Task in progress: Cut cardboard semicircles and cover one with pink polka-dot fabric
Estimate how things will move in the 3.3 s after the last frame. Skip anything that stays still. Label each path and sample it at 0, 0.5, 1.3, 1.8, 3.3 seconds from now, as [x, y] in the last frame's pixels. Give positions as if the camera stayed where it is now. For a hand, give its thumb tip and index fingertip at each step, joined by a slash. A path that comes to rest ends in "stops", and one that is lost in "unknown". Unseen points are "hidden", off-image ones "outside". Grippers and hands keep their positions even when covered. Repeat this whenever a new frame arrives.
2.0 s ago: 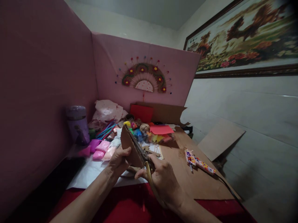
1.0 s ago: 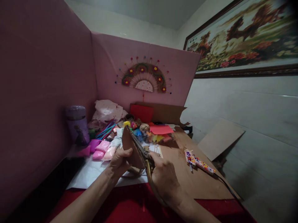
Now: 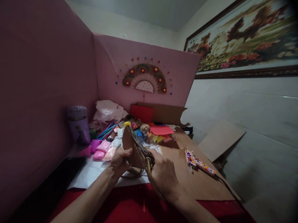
gold-handled scissors: [146, 159] [147, 159] [153, 148] [154, 142] [167, 143]
cardboard semicircle with pen marks: [132, 149] [133, 149] [133, 145] [139, 148] [154, 138]
ribbed cardboard semicircle: [133, 149] [134, 149] [134, 145] [139, 149] [154, 138]
left hand: [134, 150]/[136, 144] [135, 152]/[137, 145] [138, 152]/[136, 143] [136, 146]/[140, 143] [139, 157]/[133, 150]
right hand: [148, 161]/[145, 155] [151, 162]/[148, 159] [146, 149]/[147, 151] [152, 139]/[142, 143] [157, 145]/[157, 141]

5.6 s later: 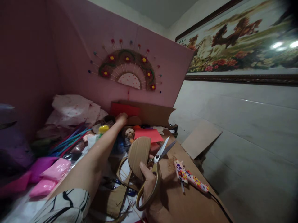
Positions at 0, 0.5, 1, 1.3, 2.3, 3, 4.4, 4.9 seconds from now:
gold-handled scissors: hidden [158, 160] [171, 161] [170, 162] hidden [166, 155] stops
cardboard semicircle with pen marks: hidden [138, 153] [153, 148] [154, 147] hidden [150, 148] [155, 145] [150, 147]
ribbed cardboard semicircle: hidden [138, 153] [153, 148] [154, 147] hidden [150, 148] [155, 145] [150, 147]
large cardboard offcuts: [113, 195] [113, 195] [113, 195] [98, 189] [174, 205] hidden hidden hidden
thin curved cardboard strip: outside outside outside outside outside outside [137, 175] hidden

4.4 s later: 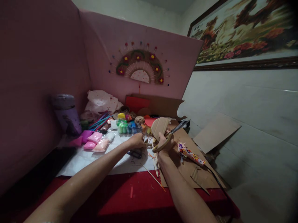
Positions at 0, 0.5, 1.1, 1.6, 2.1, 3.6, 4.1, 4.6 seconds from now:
gold-handled scissors: [170, 134] [168, 133] [165, 131] [142, 137] hidden [134, 140] [138, 145] [138, 145]
cardboard semicircle with pen marks: [160, 127] [156, 127] [149, 126] [124, 127] [126, 137] hidden [128, 138] [131, 141]
ribbed cardboard semicircle: [160, 127] [156, 127] [149, 126] [123, 127] [125, 137] hidden [126, 138] [131, 141]

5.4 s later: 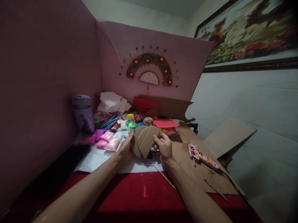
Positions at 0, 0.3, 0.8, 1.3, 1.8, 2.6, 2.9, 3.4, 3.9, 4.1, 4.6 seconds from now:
cardboard semicircle with pen marks: [138, 142] [137, 142] [139, 137] [140, 133] [145, 147] [143, 146] [144, 144] [148, 142] [146, 139] stops
ribbed cardboard semicircle: [148, 139] [149, 142] [158, 139] [145, 159] stops
left hand: [134, 130]/[142, 132] [134, 130]/[145, 133] [141, 136]/[141, 130] [137, 135]/[139, 130] [145, 147]/[147, 145] [141, 138]/[142, 141] [140, 136]/[141, 139] [142, 138]/[144, 139] [139, 136]/[139, 135] [137, 133]/[139, 134] [135, 131]/[138, 133]
right hand: [154, 135]/[158, 138] [155, 135]/[159, 138] [166, 131]/[168, 135] [160, 133]/[160, 135] [150, 139]/[148, 141] [151, 139]/[151, 140] [155, 135]/[154, 137] [155, 134]/[154, 138] [153, 136]/[152, 138] [153, 137]/[153, 140] [158, 132]/[151, 138]

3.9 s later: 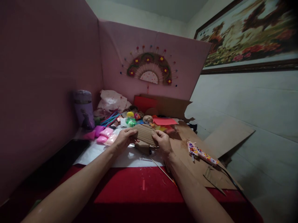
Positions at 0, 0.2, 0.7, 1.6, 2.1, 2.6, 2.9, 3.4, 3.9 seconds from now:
cardboard semicircle with pen marks: [145, 134] [145, 135] [144, 135] [139, 141] [139, 142] [138, 142] [139, 142] [132, 134] [132, 139]
left hand: [138, 131]/[139, 131] [136, 129]/[139, 129] [134, 126]/[137, 128] [142, 136]/[143, 133] [142, 139]/[142, 135] [141, 139]/[142, 135] [141, 138]/[143, 136] [133, 127]/[133, 126] [134, 131]/[133, 133]
right hand: [152, 131]/[151, 134] [152, 132]/[152, 136] [157, 128]/[150, 134] [147, 135]/[149, 139] [146, 138]/[149, 141] [146, 137]/[148, 141] [149, 133]/[149, 141] [154, 130]/[151, 136] [149, 139]/[150, 139]

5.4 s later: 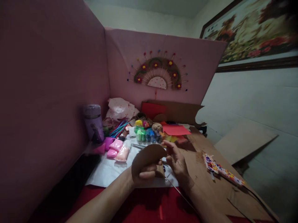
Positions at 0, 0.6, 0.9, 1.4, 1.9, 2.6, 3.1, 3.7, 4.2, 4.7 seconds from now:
cardboard semicircle with pen marks: [146, 159] [156, 159] [154, 159] [154, 155] [157, 147] [157, 144] [153, 146] [159, 149] stops
left hand: [153, 151]/[160, 163] [151, 140]/[155, 147] [155, 147]/[150, 153] [152, 145]/[150, 149] [152, 147]/[151, 144] [151, 142]/[147, 136] [149, 142]/[142, 138] [134, 118]/[134, 117] [119, 108]/[119, 107] [126, 74]/[126, 76]
right hand: [166, 156]/[163, 146] [168, 152]/[169, 156] [165, 151]/[168, 157] [164, 150]/[164, 154] [164, 150]/[164, 148] [169, 153]/[167, 149] [166, 156]/[159, 149] [163, 151]/[162, 148] [161, 152]/[161, 150] [163, 151]/[163, 148]

